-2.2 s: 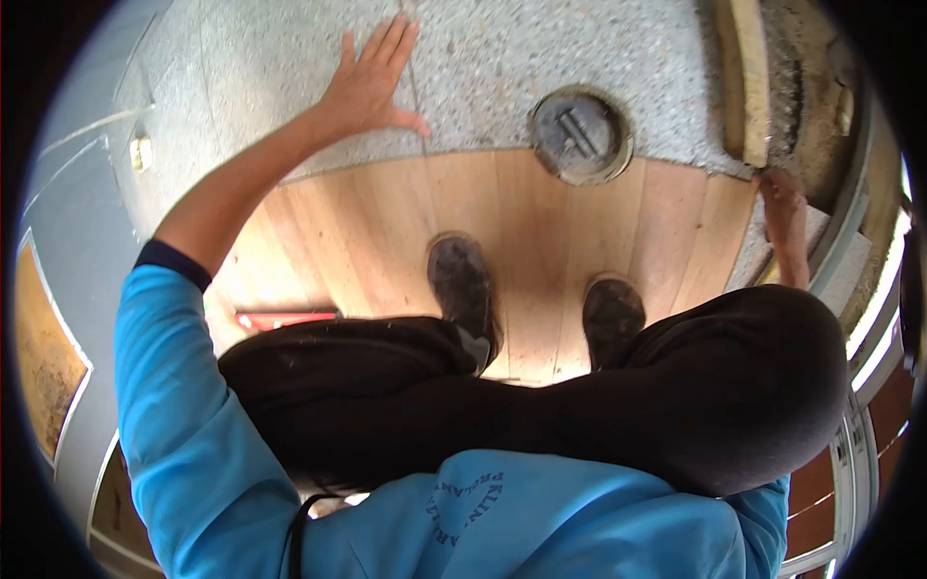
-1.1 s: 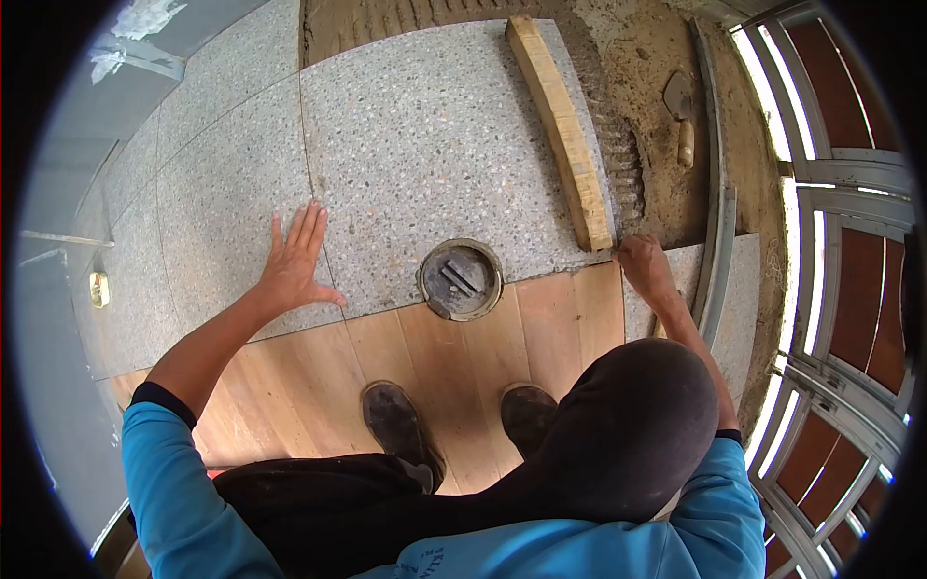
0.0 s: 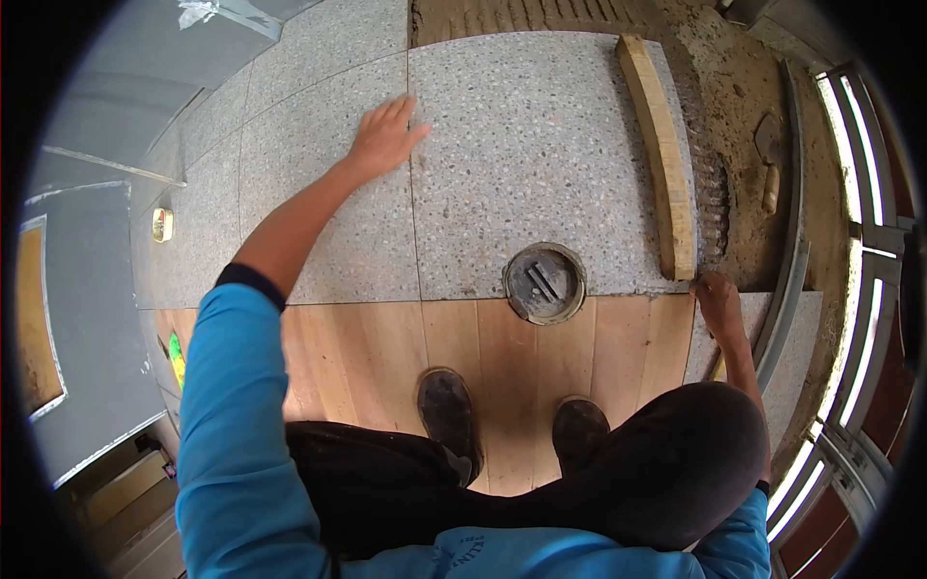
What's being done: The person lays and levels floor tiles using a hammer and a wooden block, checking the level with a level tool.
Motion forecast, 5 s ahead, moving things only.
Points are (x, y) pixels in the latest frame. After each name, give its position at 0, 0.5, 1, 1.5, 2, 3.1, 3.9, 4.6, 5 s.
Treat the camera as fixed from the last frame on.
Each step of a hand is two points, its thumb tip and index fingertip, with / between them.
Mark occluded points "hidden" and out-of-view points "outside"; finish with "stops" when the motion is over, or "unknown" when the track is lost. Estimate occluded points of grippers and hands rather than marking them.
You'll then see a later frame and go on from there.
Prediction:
long wooden block: (663, 152) (663, 152) (663, 152) (663, 152) (658, 150) (549, 135) (545, 137) (537, 141) hidden
yellow-handled hammer: (720, 365) (720, 365) (720, 365) (720, 365) (720, 365) (721, 364) (731, 314) (634, 178) hidden
left hand: (426, 133)/(413, 99) (422, 120)/(409, 89) (419, 131)/(411, 96) (419, 145)/(409, 107) (674, 179)/(628, 140) (557, 174)/(547, 141) (556, 180)/(537, 153) (550, 180)/(535, 150) (551, 179)/(540, 155)
right hand: (697, 289)/(704, 291) (696, 289)/(701, 291) (696, 288)/(702, 291) (739, 339)/(741, 345) (666, 251)/(682, 260) (712, 378)/(727, 374) (722, 322)/(725, 318) (634, 176)/(635, 174) (628, 174)/(630, 176)

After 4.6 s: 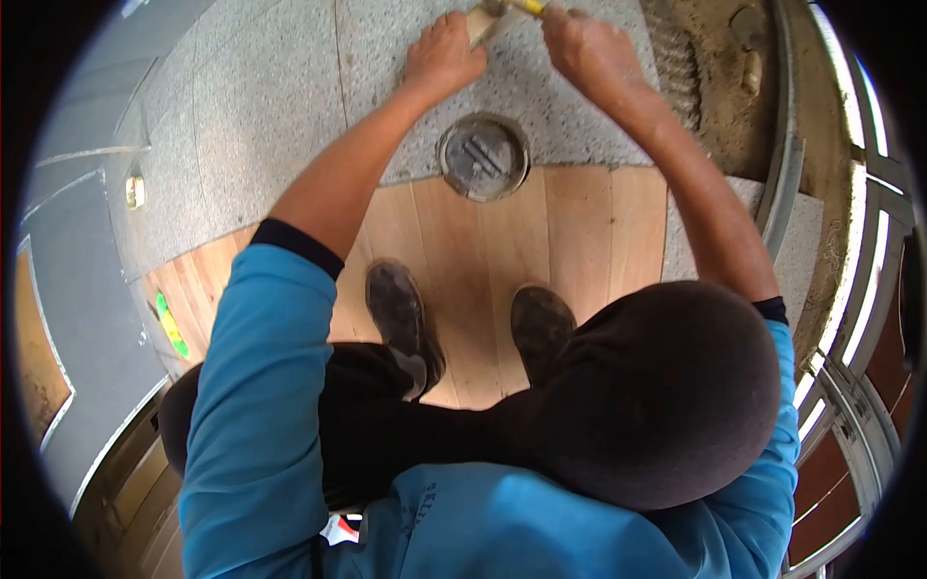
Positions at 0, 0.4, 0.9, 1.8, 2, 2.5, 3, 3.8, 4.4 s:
long wooden block: (475, 26) hidden hidden (488, 15) (491, 12) (496, 12) (500, 17) stops
yellow-handled hammer: (539, 10) hidden hidden (544, 3) (550, 2) (556, 6) (580, 5) (572, 12) (707, 196)
right hand: (558, 24)/(562, 24) (552, 23)/(558, 28) (547, 21)/(555, 25) (566, 27)/(565, 23) (567, 28)/(569, 24) (561, 27)/(570, 24) (594, 31)/(597, 28) (586, 36)/(587, 31) (697, 200)/(693, 214)

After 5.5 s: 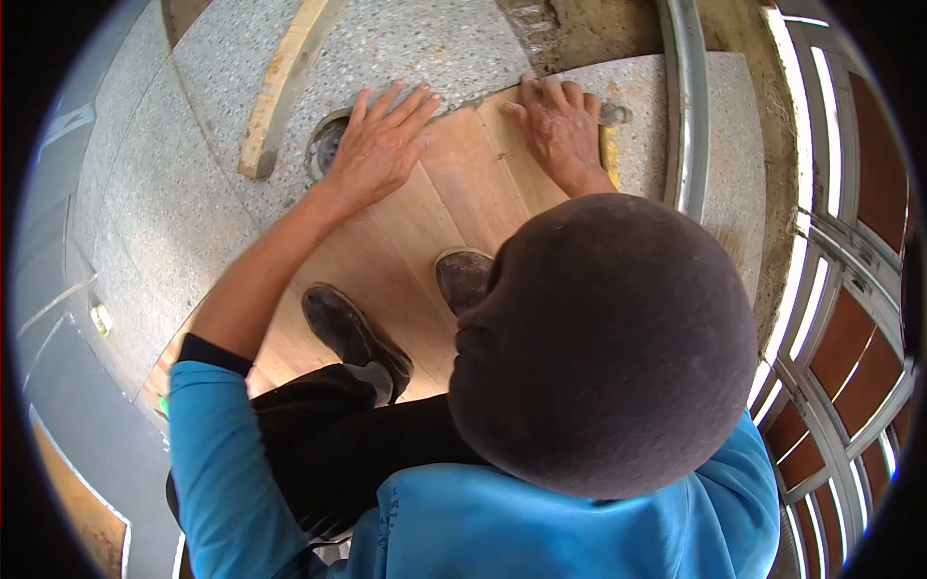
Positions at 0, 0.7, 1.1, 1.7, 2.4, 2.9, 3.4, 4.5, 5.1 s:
long wooden block: (293, 61) (293, 61) (293, 61) (275, 87) (235, 163) (161, 190) (145, 177) (135, 157) (134, 155)
left hand: (425, 138)/(431, 99) (287, 257)/(263, 234) (285, 261)/(264, 237) (273, 284)/(256, 266) (271, 213)/(232, 193) (164, 235)/(147, 223) (158, 207)/(136, 193) (151, 175)/(132, 162) (145, 172)/(134, 160)
right hand: (515, 109)/(530, 80) (509, 110)/(518, 78) (421, 50)/(421, 23) (296, 56)/(263, 67) (292, 89)/(253, 84) (383, 141)/(348, 116) (397, 146)/(362, 119) (389, 158)/(356, 135) (381, 162)/(353, 137)

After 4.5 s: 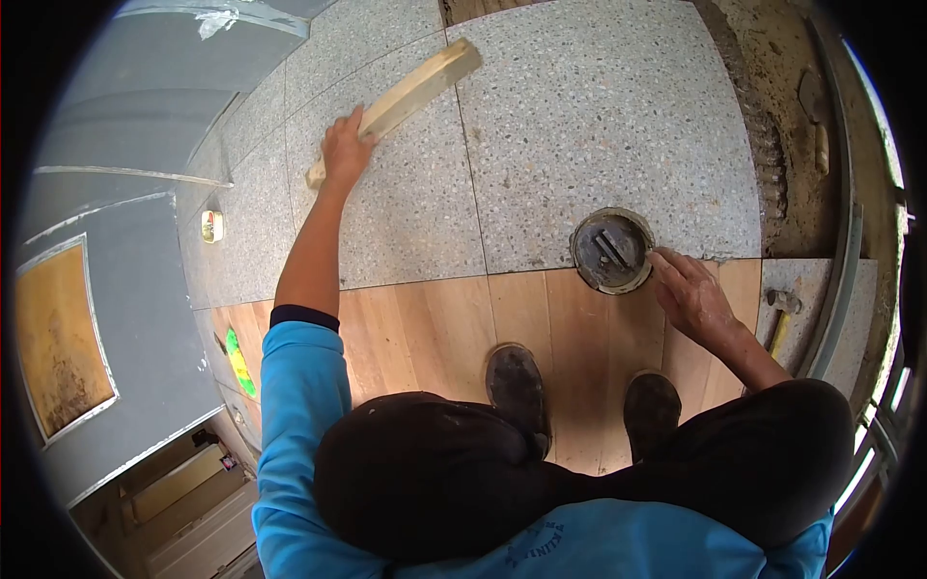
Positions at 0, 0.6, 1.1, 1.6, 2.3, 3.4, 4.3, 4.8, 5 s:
long wooden block: (388, 110) (389, 107) (429, 78) (415, 86) (437, 62) (690, 149) (732, 247) (740, 229) (740, 228)
left hand: (375, 137)/(359, 110) (370, 130)/(361, 110) (407, 103)/(385, 68) (354, 173)/(325, 161) (385, 187)/(360, 173) (510, 204)/(510, 167) (468, 209)/(460, 173) stops
right hand: (666, 286)/(655, 253) (661, 286)/(653, 254) (661, 285)/(651, 254) (601, 117)/(588, 92) (484, 45)/(474, 29) (704, 151)/(719, 136) (737, 267)/(758, 265) (752, 249)/(780, 242) (750, 250)/(773, 246)

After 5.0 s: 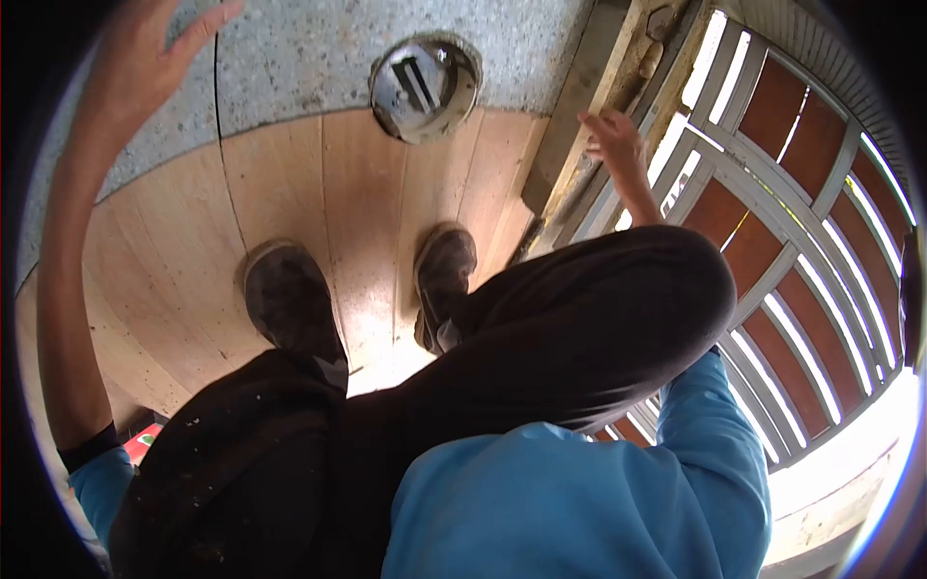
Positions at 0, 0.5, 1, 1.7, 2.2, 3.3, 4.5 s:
long wooden block: (582, 96) (596, 60) outside hidden hidden hidden hidden
left hand: (216, 13)/outside (214, 36)/outside (211, 82)/(213, 3) (265, 169)/(250, 94) unknown
right hand: (583, 117)/(594, 116) (591, 75)/(599, 82) outside/(626, 3) unknown

